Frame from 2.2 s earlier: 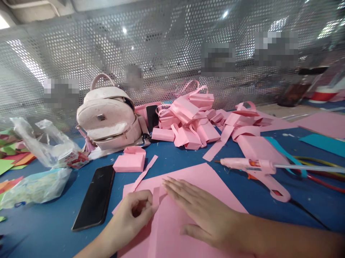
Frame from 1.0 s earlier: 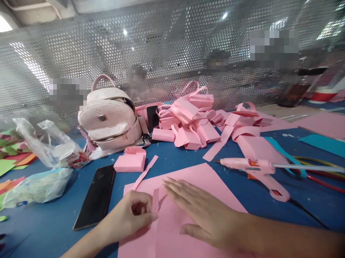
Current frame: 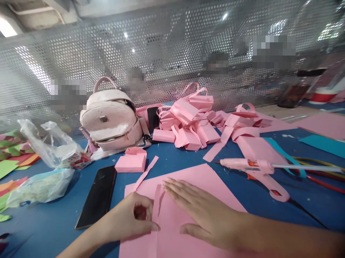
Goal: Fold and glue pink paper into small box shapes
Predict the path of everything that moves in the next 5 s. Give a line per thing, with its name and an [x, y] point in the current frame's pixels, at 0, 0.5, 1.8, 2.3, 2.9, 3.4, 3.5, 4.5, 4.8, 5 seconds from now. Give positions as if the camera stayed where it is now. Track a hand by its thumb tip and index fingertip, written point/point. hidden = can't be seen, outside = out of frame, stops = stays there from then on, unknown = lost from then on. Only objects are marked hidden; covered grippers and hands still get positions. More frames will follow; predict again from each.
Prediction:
small pink paper sheet: [172, 231] [173, 233] outside outside [176, 254] [175, 237] [174, 236] [177, 237] [176, 237] [176, 234]
left hand: [159, 229]/[145, 225] [157, 231]/[148, 229] [150, 191]/[145, 173] [192, 238]/[185, 205] [185, 210]/[181, 216] [185, 207]/[179, 212] [186, 209]/[175, 217] [183, 215]/[180, 220] [182, 216]/[182, 224] [178, 212]/[176, 218]

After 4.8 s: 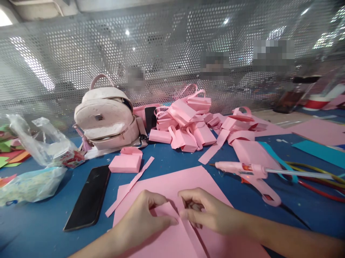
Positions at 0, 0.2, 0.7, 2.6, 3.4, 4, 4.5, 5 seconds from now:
small pink paper sheet: [167, 240] [167, 238] [164, 234] [158, 231] [158, 230] hidden hidden [158, 230]
left hand: [175, 219]/[174, 227] [171, 214]/[168, 221] [168, 208]/[165, 215] [162, 206]/[157, 205] unknown
right hand: [176, 218]/[191, 216] [175, 219]/[190, 216] [177, 217]/[190, 216] [179, 215]/[193, 212] [186, 221]/[193, 216] [185, 218]/[196, 214] [188, 224]/[195, 217] [187, 221]/[196, 217]

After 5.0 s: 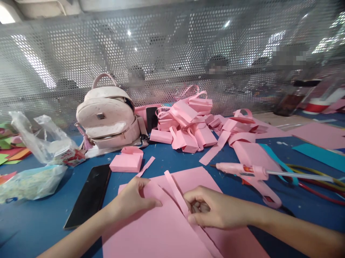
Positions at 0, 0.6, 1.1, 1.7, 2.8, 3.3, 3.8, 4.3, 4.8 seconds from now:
small pink paper sheet: [159, 229] [155, 198] [153, 195] [153, 195] [152, 195] [153, 195] [153, 195] [155, 196] [180, 247]
narrow pink paper strip: [187, 212] [184, 202] [184, 201] [183, 201] [183, 202] [183, 203] [183, 201] [185, 207] [190, 217]
left hand: [159, 198]/[156, 194] [179, 227]/[184, 211] [184, 236]/[183, 210] [180, 226]/[185, 214] [180, 230]/[186, 214] [179, 229]/[185, 214] [177, 225]/[186, 213] [171, 225]/[186, 214] [170, 231]/[187, 219]
right hand: [188, 221]/[197, 218] [188, 204]/[195, 210] [190, 202]/[195, 207] [192, 206]/[198, 212] [194, 207]/[195, 213] [191, 205]/[191, 213] [192, 209]/[197, 216] stops

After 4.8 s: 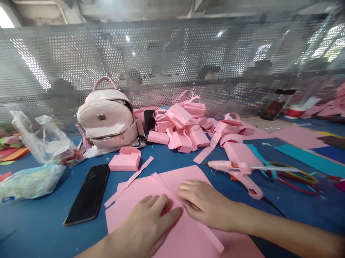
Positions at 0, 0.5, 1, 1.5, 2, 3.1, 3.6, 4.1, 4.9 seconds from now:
small pink paper sheet: [175, 235] [179, 229] [178, 227] [183, 234] [181, 228] stops
narrow pink paper strip: [184, 209] [182, 200] [181, 199] [187, 206] [186, 206] [185, 204] stops
right hand: [184, 203]/[189, 209] [185, 201]/[187, 206] [185, 200]/[188, 206] [194, 206]/[195, 206] [191, 203]/[189, 204] [191, 203]/[193, 205] [189, 203]/[194, 204] [192, 208]/[193, 205] [191, 208]/[194, 205]

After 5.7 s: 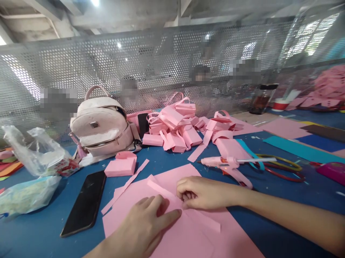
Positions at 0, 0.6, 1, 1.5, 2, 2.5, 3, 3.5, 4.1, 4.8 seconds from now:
small pink paper sheet: [178, 233] [171, 227] [171, 221] [157, 161] [154, 101] [153, 124] [155, 144] stops
narrow pink paper strip: [182, 204] [183, 201] [180, 199] [173, 211] [163, 214] [171, 219] [168, 221] [162, 201] [165, 220] [176, 221]
left hand: [161, 222]/[180, 211] [162, 222]/[182, 203] [159, 214]/[171, 197] [156, 138]/[163, 143] [138, 83]/[147, 78] [158, 99]/[161, 92] [166, 175]/[170, 173] [151, 201]/[143, 215] [152, 229]/[145, 233] outside
right hand: [187, 207]/[188, 205] [177, 197]/[184, 198] [176, 188]/[177, 190] [181, 225]/[184, 226] [174, 227]/[174, 226] [176, 227]/[177, 227] [173, 226]/[173, 222] [171, 204]/[179, 207] [183, 209]/[191, 223] [199, 211]/[209, 231]

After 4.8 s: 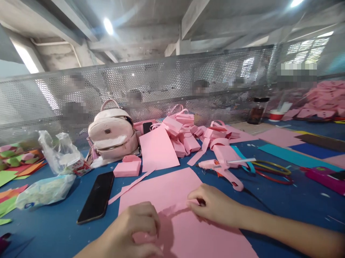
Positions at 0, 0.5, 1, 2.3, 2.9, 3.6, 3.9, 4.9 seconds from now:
narrow pink paper strip: [174, 209] [175, 199] [169, 204] [167, 198] [153, 182] [163, 196] [160, 191] [173, 187]
left hand: [165, 249]/[150, 252] [157, 213]/[161, 213] [158, 202]/[159, 209] [159, 207]/[166, 205] [148, 188]/[158, 185] [169, 230]/[186, 219] [164, 231]/[180, 216] [156, 189]/[159, 196]
right hand: [193, 204]/[201, 219] [191, 198]/[183, 191] [182, 201]/[181, 204] [171, 192]/[168, 195] [178, 182]/[179, 188] [168, 203]/[162, 201] [170, 222]/[179, 228] [173, 184]/[178, 191]

